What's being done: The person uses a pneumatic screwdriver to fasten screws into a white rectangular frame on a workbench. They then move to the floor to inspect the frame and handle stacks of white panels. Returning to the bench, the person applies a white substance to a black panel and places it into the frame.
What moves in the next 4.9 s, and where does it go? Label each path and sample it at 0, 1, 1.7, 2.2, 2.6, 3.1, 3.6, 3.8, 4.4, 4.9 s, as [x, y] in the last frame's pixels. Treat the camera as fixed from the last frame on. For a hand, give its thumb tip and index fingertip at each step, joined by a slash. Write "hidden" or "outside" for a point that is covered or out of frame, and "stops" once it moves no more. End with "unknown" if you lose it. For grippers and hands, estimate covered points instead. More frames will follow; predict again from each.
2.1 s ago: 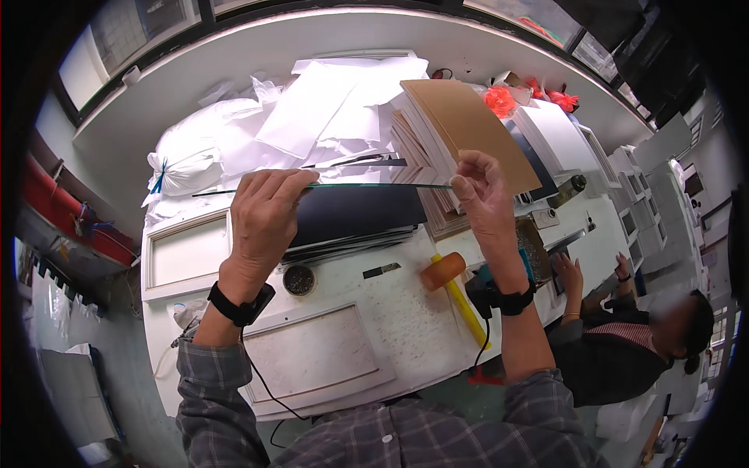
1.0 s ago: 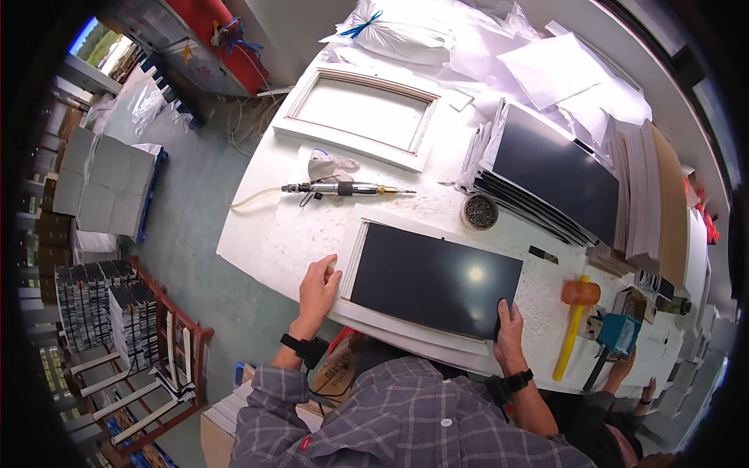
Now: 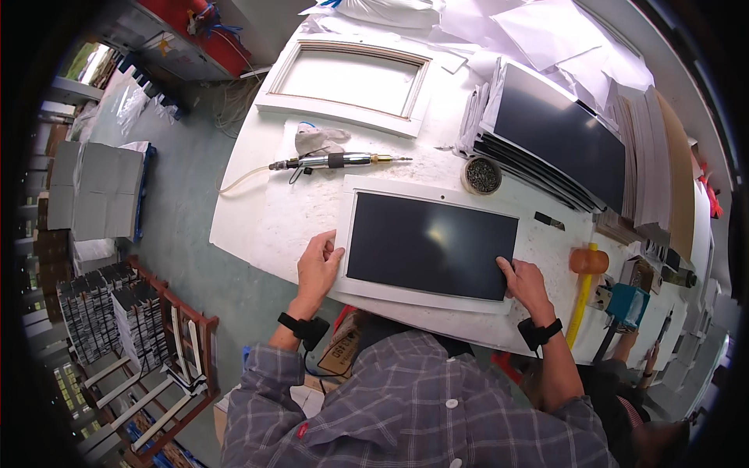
teal glue roller applicator: [626, 307] [626, 307] [626, 307] [626, 307] [626, 307] [626, 307] [619, 295] [620, 294] [619, 299] [539, 259]
left hand: [338, 253]/[331, 234] [395, 265]/[386, 205] [415, 268]/[426, 220] [546, 353]/[542, 349] [548, 383]/[544, 378] [548, 353]/[550, 350] [567, 305]/[577, 274] [579, 297]/[588, 264] [556, 334]/[559, 313] [432, 311]/[433, 294]
right hand: [497, 258]/[507, 277] [476, 255]/[502, 226] [579, 315]/[603, 303] [564, 372]/[571, 371] [549, 404]/[549, 404] [597, 363]/[604, 359] [590, 318]/[596, 321] [594, 315]/[596, 320] [595, 325]/[601, 322] [544, 289]/[554, 281]

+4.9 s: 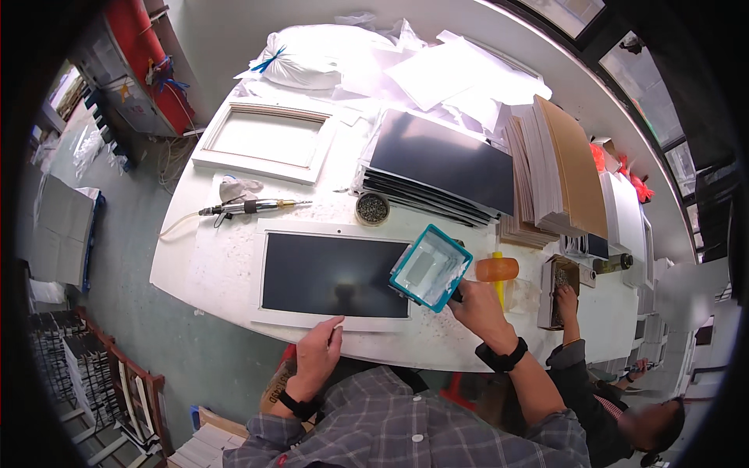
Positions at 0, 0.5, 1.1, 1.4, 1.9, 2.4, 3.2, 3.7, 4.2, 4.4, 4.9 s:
teal glue roller applicator: [431, 269] [427, 265] [369, 253] [286, 242] [403, 269] [365, 295] [318, 261] [494, 285] [589, 308] [579, 302] [558, 299]
left hand: [341, 332]/[339, 316] [272, 294]/[255, 275] [276, 294]/[257, 276] [276, 293]/[254, 274] [275, 290]/[253, 272] [256, 307]/[241, 281] [273, 303]/[248, 278] [259, 303]/[240, 280] [247, 297]/[234, 275] stops
right hand: [447, 299]/[456, 290] [458, 285]/[467, 281] [411, 272]/[416, 263] [331, 257]/[336, 248] [447, 286]/[456, 281] [411, 310]/[418, 301] [364, 275]/[370, 265] [494, 310]/[502, 307] [557, 327]/[560, 333] [544, 321]/[547, 329] [523, 318]/[531, 321]

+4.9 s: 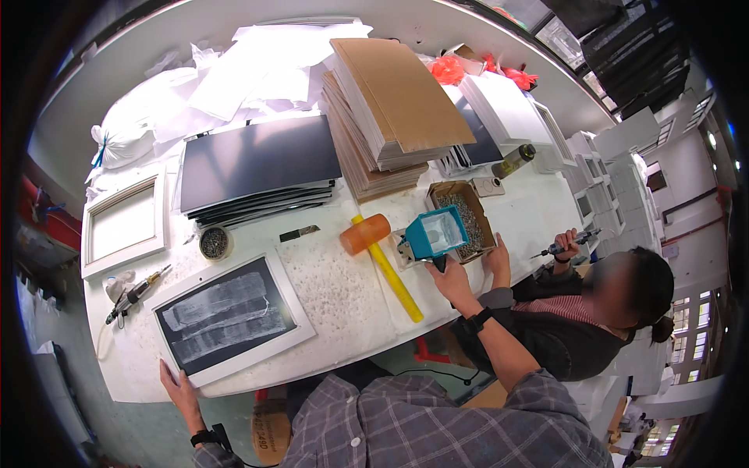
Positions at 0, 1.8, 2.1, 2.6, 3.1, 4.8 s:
white backing board: hidden outside outside [202, 457] [239, 434] [244, 318]
left hand: [180, 374]/[160, 360] outside outside outside outside/[215, 460] [172, 372]/[163, 357]
right hand: [425, 265]/[438, 263] [213, 467]/outside [221, 449]/[204, 460] [195, 399]/[194, 376] [239, 360]/[244, 374] [292, 291]/[301, 265]

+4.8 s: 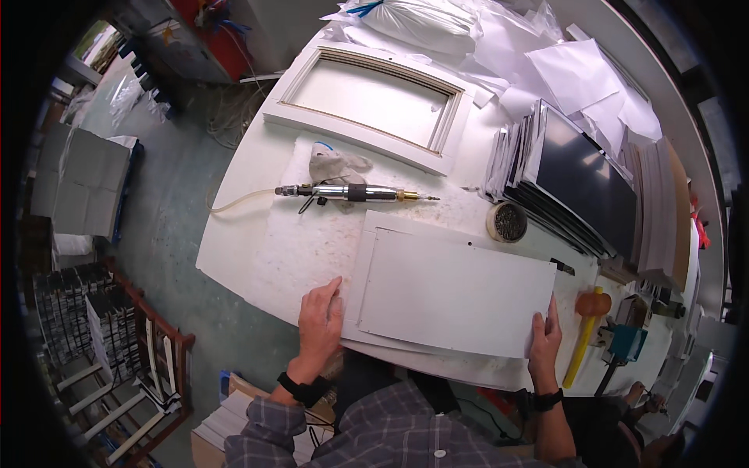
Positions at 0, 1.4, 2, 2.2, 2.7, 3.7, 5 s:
white backing board: [456, 295] [437, 295] [433, 290] [433, 287] [433, 290] [447, 284] [442, 288]
pneumatic screwdriver with air hose: [356, 192] [356, 192] [356, 192] [356, 192] [356, 192] [356, 192] [369, 184]
left hand: [338, 302]/[339, 280] [350, 325]/[372, 280] [499, 301]/[516, 268] [491, 301]/[513, 268] unknown
right hand: [538, 315]/[550, 294] [502, 314]/[526, 292] [498, 314]/[523, 292] [501, 311]/[526, 289] [505, 329]/[521, 311] [471, 357]/[505, 341] [595, 258]/[604, 253]

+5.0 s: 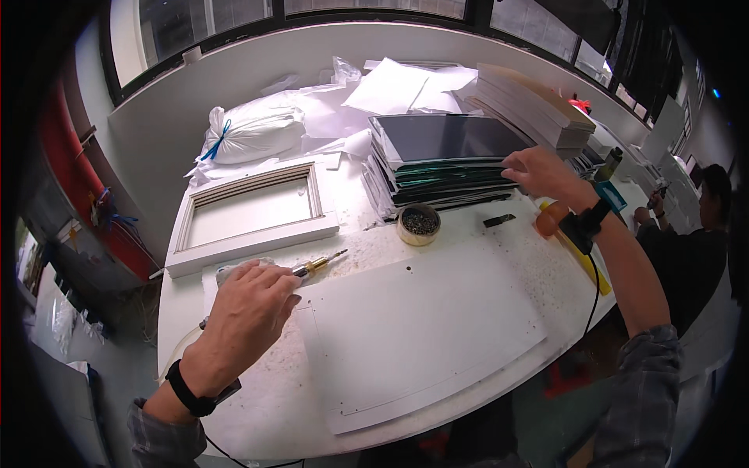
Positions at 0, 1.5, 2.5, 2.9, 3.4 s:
pneumatic screwdriver with air hose: [279, 281] [248, 206] [576, 204] [570, 211] [572, 214]
right hand: [504, 175]/[508, 168] [268, 217]/[281, 190] [592, 169]/[585, 173] [580, 184]/[574, 186] [583, 188]/[576, 190]

